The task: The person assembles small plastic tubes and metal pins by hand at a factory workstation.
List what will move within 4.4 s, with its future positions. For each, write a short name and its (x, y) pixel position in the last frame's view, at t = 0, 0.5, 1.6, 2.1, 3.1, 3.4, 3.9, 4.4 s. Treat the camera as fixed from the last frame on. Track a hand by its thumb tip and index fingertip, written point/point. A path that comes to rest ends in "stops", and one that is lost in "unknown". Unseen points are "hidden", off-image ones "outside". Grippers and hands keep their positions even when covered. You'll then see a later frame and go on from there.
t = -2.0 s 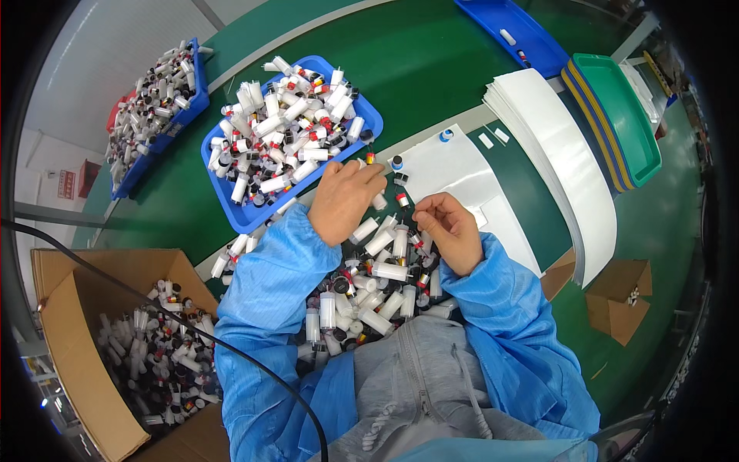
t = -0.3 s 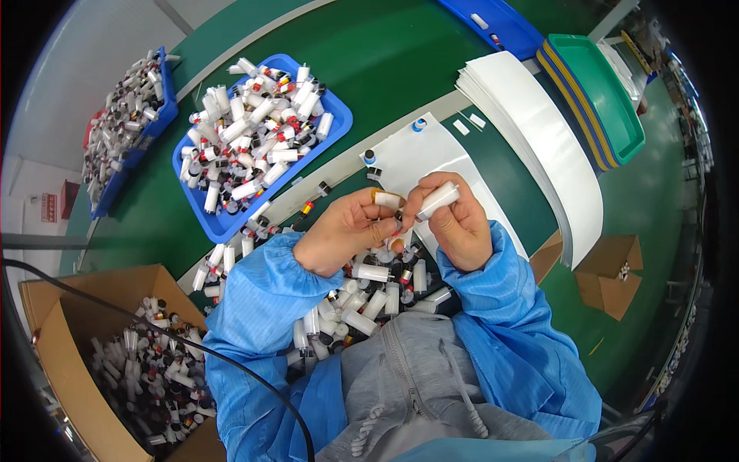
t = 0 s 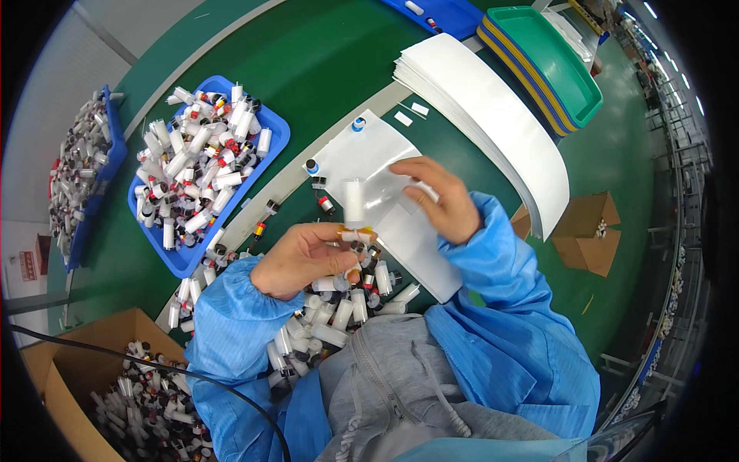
white plastic tube assembly with black caps: (354, 208) (348, 201) (352, 198) (324, 177) hidden hidden hidden hidden
white plastic tube assembly with black caps: hidden hidden hidden hidden hidden (316, 208) (317, 193) (317, 201)
small white label strip: hidden (408, 208) (440, 193) (355, 222) (342, 211) (344, 214) (341, 211) (342, 207)
left hand: (356, 260)/(369, 237) (353, 252)/(364, 226) (353, 253)/(365, 222) (344, 231)/(346, 195) (210, 156)/(181, 138) (338, 214)/(330, 193) (345, 214)/(319, 180) (327, 211)/(317, 190)
right hand: (410, 192)/(396, 172) (429, 199)/(418, 186) (453, 191)/(455, 189) (368, 222)/(363, 222) (355, 218)/(354, 188) (353, 222)/(352, 185) (351, 220)/(351, 206) (353, 219)/(356, 177)

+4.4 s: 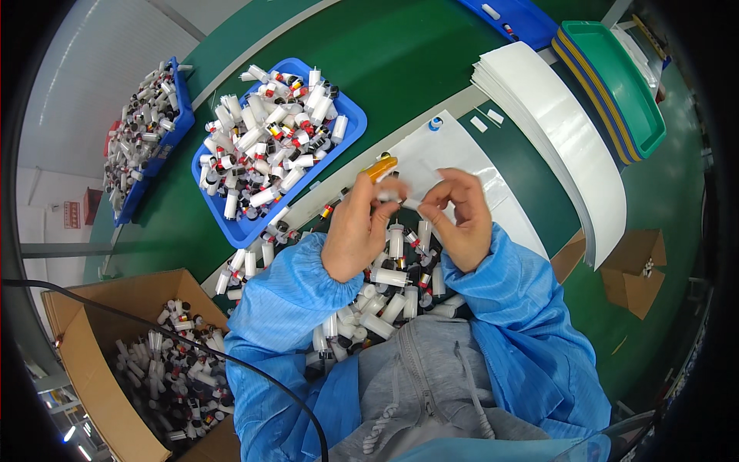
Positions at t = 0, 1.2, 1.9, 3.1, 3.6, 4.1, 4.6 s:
white plastic tube assembly with black caps: (388, 194) (428, 202) (416, 187) (428, 211) hidden hidden hidden
white plastic tube assembly with black caps: hidden hidden hidden hidden (347, 199) (395, 203) (424, 220)
small white label strip: (411, 203) (421, 172) hidden hidden hidden hidden hidden
left hand: (396, 205)/(390, 184) (398, 208)/(394, 187) (408, 233)/(425, 211) (407, 241)/(416, 234) (339, 213)/(334, 189) (398, 221)/(403, 185) (384, 210)/(388, 194)
right hand: (420, 217)/(429, 177) (443, 187)/(440, 166) (446, 196)/(472, 155) (413, 234)/(429, 174) (424, 207)/(433, 170) (428, 213)/(436, 168) (415, 227)/(422, 183)

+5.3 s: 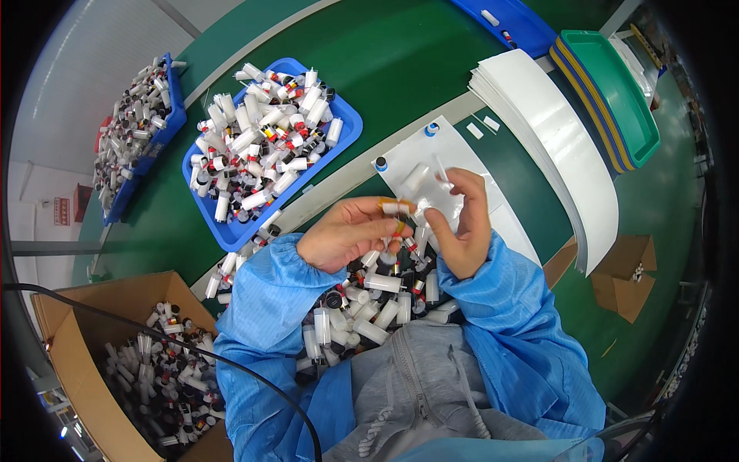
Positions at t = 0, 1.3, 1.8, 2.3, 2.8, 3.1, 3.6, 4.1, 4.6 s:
white plastic tube assembly with black caps: (411, 191) (217, 165) hidden hidden hidden hidden hidden hidden hidden
white plastic tube assembly with black caps: hidden hidden hidden hidden hidden hidden (318, 205) (398, 198) (411, 204)
glossy white label backing sheet: (445, 167) (445, 167) (445, 167) (445, 167) (445, 167) (445, 167) (445, 167) (451, 189) (455, 187)
left hand: (395, 227)/(413, 213) (229, 160)/(208, 138) (243, 255)/(216, 253) (303, 260)/(297, 233) (391, 263)/(392, 218) (278, 227)/(293, 205) (298, 206)/(306, 188) (389, 206)/(393, 191) (402, 243)/(420, 232)
right hand: (434, 206)/(445, 178) (420, 213)/(418, 214) (414, 225)/(412, 226) (410, 231)/(409, 232) (413, 219)/(411, 220) (412, 221)/(410, 222) (394, 255)/(386, 250) (466, 238)/(451, 221) (464, 237)/(454, 214)

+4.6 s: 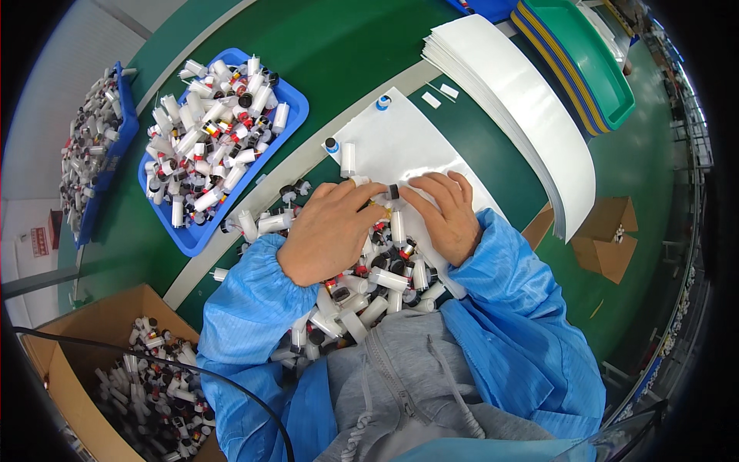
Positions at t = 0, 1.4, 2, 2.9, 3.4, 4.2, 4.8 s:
white plastic tube assembly with black caps: (367, 185) (350, 167) (353, 175) (344, 177) (348, 171) (355, 162) (350, 172)
glossy white label backing sheet: (413, 162) (384, 134) stops
small white label strip: hidden (385, 161) (381, 173) (369, 174) (394, 172) (382, 149) hidden
left hand: (362, 227)/(380, 214) (387, 188)/(353, 133) (382, 193)/(352, 153) (367, 181)/(337, 138) (359, 197)/(376, 175) (355, 182)/(353, 162) (358, 183)/(349, 166)
right hand: (429, 214)/(416, 190) (394, 156)/(393, 155) (394, 153)/(386, 147) (385, 173)/(417, 107) (408, 170)/(434, 96) (395, 164)/(408, 113) (381, 178)/(391, 121)

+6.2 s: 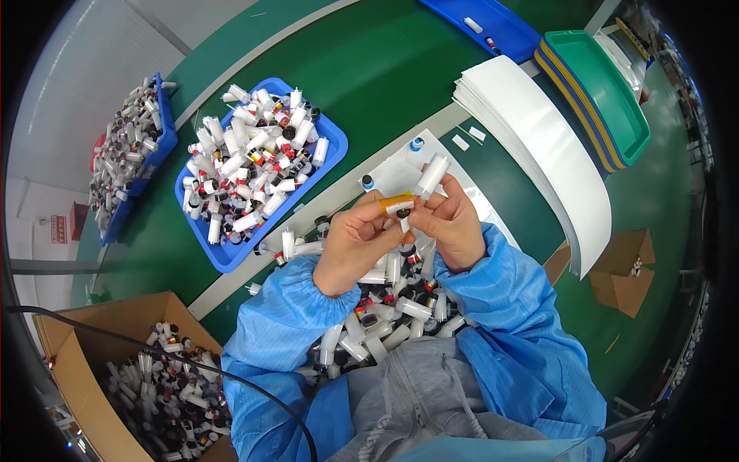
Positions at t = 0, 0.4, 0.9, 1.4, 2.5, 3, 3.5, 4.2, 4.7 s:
white plastic tube assembly with black caps: (428, 182) (441, 188) (345, 148) hidden hidden hidden hidden hidden hidden
white plastic tube assembly with black caps: hidden hidden hidden hidden (424, 219) (388, 169) (409, 183) (289, 132) hidden
left hand: (405, 229)/(415, 199) (411, 232)/(423, 213) (315, 177)/(313, 151) (352, 241)/(367, 235) (403, 244)/(423, 236) (389, 218)/(398, 190) (396, 232)/(406, 205) (291, 150)/(268, 124) (357, 244)/(361, 221)
right hand: (413, 213)/(420, 170) (415, 215)/(428, 173) (414, 214)/(428, 151) (420, 201)/(429, 161) (429, 204)/(445, 150) (429, 209)/(426, 167) (409, 218)/(424, 176) (408, 218)/(425, 160) (405, 236)/(413, 177)

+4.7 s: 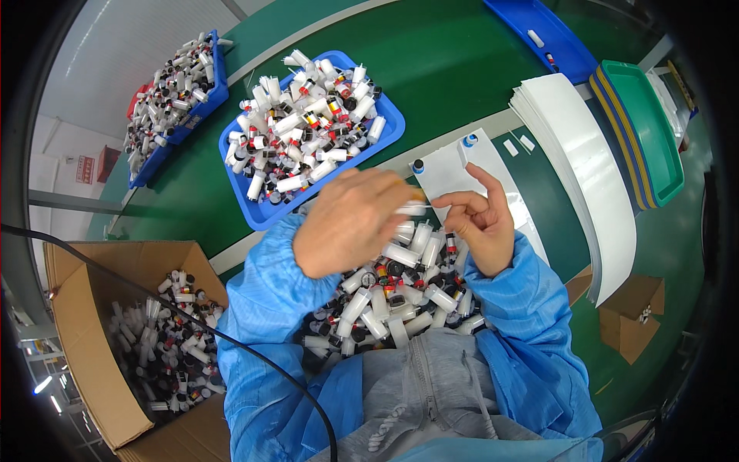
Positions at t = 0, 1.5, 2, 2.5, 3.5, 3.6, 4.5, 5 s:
white plastic tube assembly with black caps: (411, 208) (482, 198) (428, 162) (434, 168) hidden hidden hidden hidden
left hand: (403, 220)/(412, 199) (441, 205)/(450, 184) (442, 209)/(452, 185) (445, 210)/(447, 179) (319, 183)/(316, 155) (350, 223)/(356, 199) (415, 203)/(418, 177) (433, 212)/(439, 193)
right hand: (448, 223)/(465, 169) (477, 209)/(503, 152) (487, 193)/(486, 189) (455, 205)/(450, 202) (462, 196)/(460, 202) (454, 201)/(453, 204) (440, 212)/(450, 175) (453, 212)/(450, 198)

